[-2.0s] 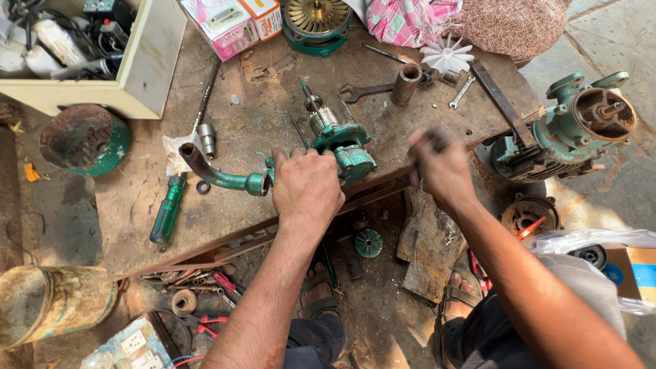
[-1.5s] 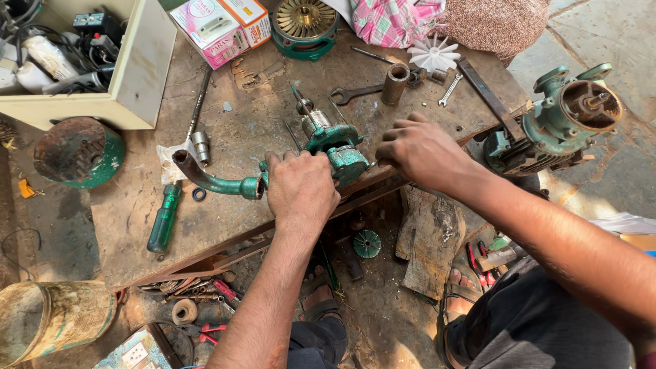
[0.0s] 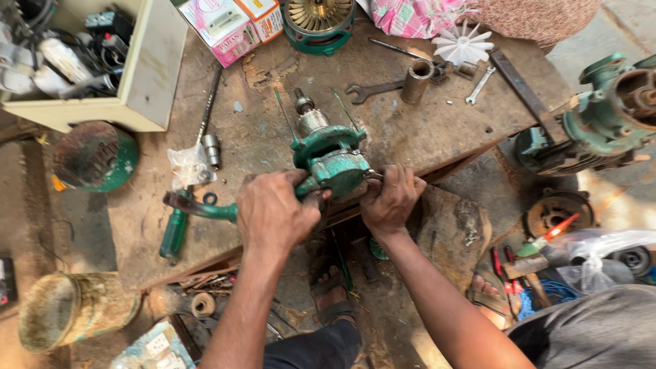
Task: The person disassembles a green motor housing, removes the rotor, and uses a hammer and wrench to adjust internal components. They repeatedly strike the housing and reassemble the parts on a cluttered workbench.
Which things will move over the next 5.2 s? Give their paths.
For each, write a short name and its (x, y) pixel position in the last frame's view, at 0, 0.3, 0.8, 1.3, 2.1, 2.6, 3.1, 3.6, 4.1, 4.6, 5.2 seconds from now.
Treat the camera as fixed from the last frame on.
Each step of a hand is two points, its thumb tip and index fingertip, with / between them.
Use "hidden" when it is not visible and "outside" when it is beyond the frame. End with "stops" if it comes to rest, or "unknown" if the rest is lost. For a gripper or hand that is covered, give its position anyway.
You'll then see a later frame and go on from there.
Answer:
green pump housing with rotor and pipe: (326, 159) (325, 158) (328, 156) (335, 160) (325, 162) (331, 157) (335, 164) (303, 164) (322, 160) (316, 151) (309, 152)
silver open-ended wrench: (375, 175) (368, 173) hidden hidden hidden hidden hidden hidden (361, 208) (361, 169) (349, 177)
left hand: (320, 194)/(302, 183) (322, 190)/(302, 184) (327, 187)/(309, 176) (327, 189)/(309, 175) (318, 196)/(305, 179) (326, 190)/(310, 167) (330, 197)/(313, 174) (291, 199)/(278, 175) (315, 204)/(288, 182) (311, 197)/(284, 180) (305, 196)/(280, 179)
right hand: (371, 173)/(381, 177) (367, 173)/(375, 170) (359, 176)/(348, 185) (374, 181)/(382, 172) (343, 158)/(334, 145) (361, 169)/(351, 160) (374, 151)/(373, 137) (487, 135)/(489, 119) (373, 220)/(379, 208) (353, 184)/(364, 169) (355, 182)/(367, 180)

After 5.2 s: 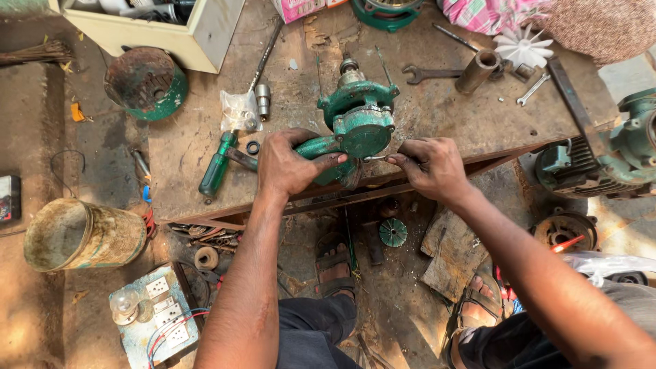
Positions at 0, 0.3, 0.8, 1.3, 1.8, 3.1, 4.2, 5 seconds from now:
green pump housing with rotor and pipe: (356, 121) (350, 116) (355, 116) (382, 136) (377, 142) (361, 171) (361, 169) (362, 166)
silver open-ended wrench: (379, 158) (402, 156) (442, 152) (445, 127) (454, 129) stops
left hand: (344, 163)/(320, 144) (340, 159)/(314, 141) (347, 161)/(322, 140) (365, 162)/(333, 144) (359, 150)/(334, 96) (372, 99)/(308, 75) (370, 96)/(322, 76) (368, 94)/(328, 78)
right hand: (391, 160)/(401, 161) (370, 180)/(367, 185) (456, 156)/(464, 158) (452, 125)/(456, 115) (419, 145)/(401, 122) (403, 188)/(411, 154) (403, 186)/(411, 144) (404, 183)/(412, 141)

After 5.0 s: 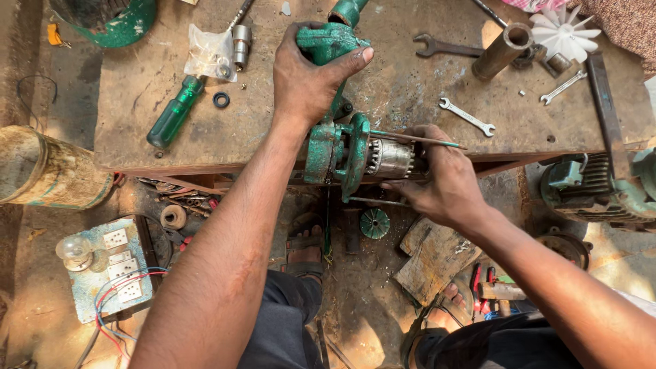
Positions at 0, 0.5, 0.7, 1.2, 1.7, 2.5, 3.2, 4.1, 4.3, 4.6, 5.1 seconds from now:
green pump housing with rotor and pipe: (344, 150) (350, 143) (358, 130) (377, 98) (381, 83) (410, 105) (415, 128) (416, 131) (429, 130) (426, 129) (419, 137)
left hand: (365, 59)/(323, 32) (359, 45)/(318, 25) (334, 33)/(287, 29) (327, 31)/(327, 38) (336, 31)/(344, 39) (303, 34)/(310, 62) (384, 23)/(349, 52) (315, 175)/(294, 133) (341, 155)/(322, 124) (331, 173)/(321, 111) (329, 158)/(332, 119)
right hand: (389, 180)/(410, 130) (392, 184)/(419, 135) (387, 206)/(415, 158) (403, 144)/(437, 144) (414, 89)/(443, 110) (509, 74)/(463, 120) (452, 160)/(421, 178) (425, 169)/(447, 150) (395, 172)/(432, 113) (394, 171)/(437, 112) (383, 172)/(434, 131)

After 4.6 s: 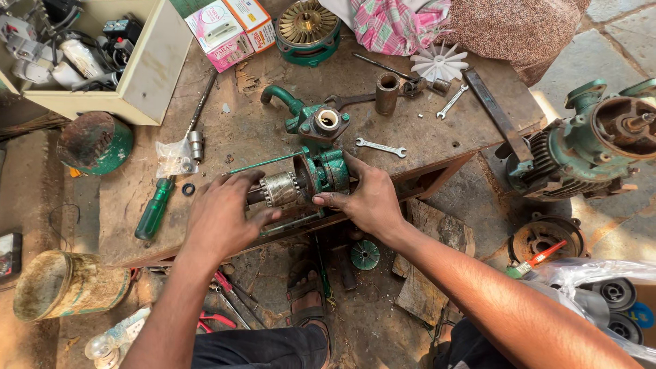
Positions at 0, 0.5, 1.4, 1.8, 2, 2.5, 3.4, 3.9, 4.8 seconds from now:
green pump housing with rotor and pipe: (320, 166) (319, 173) (336, 174) (336, 174) (336, 174) (336, 176) (327, 165) (328, 175) (311, 179)
hammer with wooden handle: hidden hidden hidden (506, 295) (508, 294) (416, 222) (382, 197) (389, 198) (365, 201)
left hand: (275, 215)/(257, 172) (275, 204)/(272, 175) (321, 169)/(305, 151) (326, 126)/(292, 141) (365, 103)/(330, 98) (370, 146)/(352, 127) (370, 135)/(356, 119) (357, 142)/(344, 127) (339, 146)/(325, 129)
right hand: (315, 201)/(340, 149) (304, 204)/(338, 163) (482, 262)/(488, 257) (506, 320)/(519, 322) (503, 315)/(518, 322) (416, 247)/(397, 266) (380, 236)/(367, 267) (396, 226)/(377, 253) (374, 229)/(356, 258)

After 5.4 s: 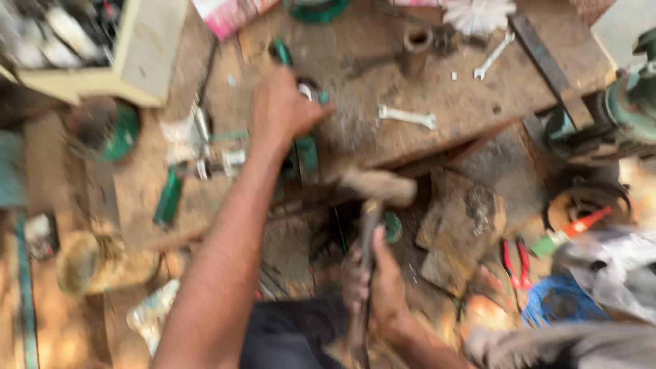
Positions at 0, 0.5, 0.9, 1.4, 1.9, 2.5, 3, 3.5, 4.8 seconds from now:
green pump housing with rotor and pipe: (299, 152) (303, 153) (295, 162) (306, 145) (314, 141) (304, 146) (303, 148) (308, 147) (319, 150)
silver open-ended wrench: (407, 117) (407, 117) (407, 117) (407, 117) (407, 117) (407, 117) (391, 102) (371, 186) (336, 203)
hammer with wooden handle: (373, 205) (513, 240) (511, 247) (517, 268) stops
left hand: (329, 103)/(307, 88) (322, 96)/(306, 74) (337, 106)/(308, 82) (266, 173)/(244, 166) (272, 192)/(250, 152) (237, 179)/(243, 143) (252, 185)/(245, 149) (340, 141)/(273, 91) (344, 137)/(298, 100)
right hand: (385, 227)/(360, 256) (504, 228)/(511, 248) (497, 242)/(512, 252) (346, 215)/(368, 151) (313, 190)/(337, 122) (348, 153)/(355, 136) (397, 106)/(411, 96) (370, 194)/(369, 188) (336, 205)/(333, 213)

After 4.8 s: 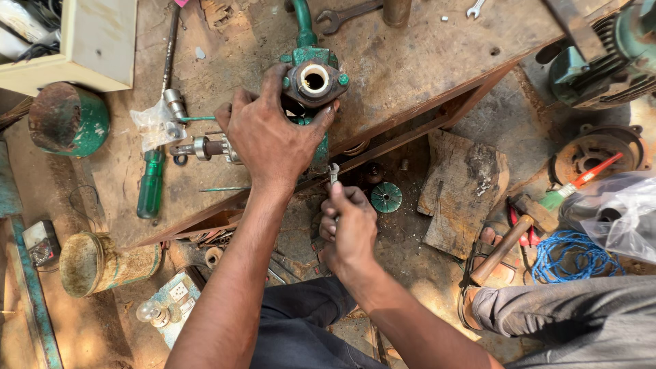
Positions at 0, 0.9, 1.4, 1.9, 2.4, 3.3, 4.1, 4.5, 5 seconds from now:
green pump housing with rotor and pipe: (310, 123) (313, 116) (310, 119) (311, 117) (309, 120) (302, 123) (302, 125) (299, 128) (289, 128)
silver open-ended wrench: (334, 181) (333, 171) (333, 170) (332, 171) (331, 174) (354, 144) (331, 134) (329, 130) (383, 128)
left hand: (338, 108)/(284, 70) (341, 104)/(288, 66) (339, 107)/(289, 68) (338, 107)/(289, 68) (338, 107)/(284, 68) (311, 85)/(268, 55) (268, 81)/(281, 59) (259, 83)/(279, 59) (265, 79)/(262, 57)
right hand: (335, 184)/(333, 193) (338, 171)/(332, 177) (336, 168)/(329, 168) (337, 169)/(331, 184) (341, 173)/(337, 198) (357, 162)/(350, 160) (335, 148)/(327, 150) (328, 144)/(328, 138) (384, 146)/(384, 154)

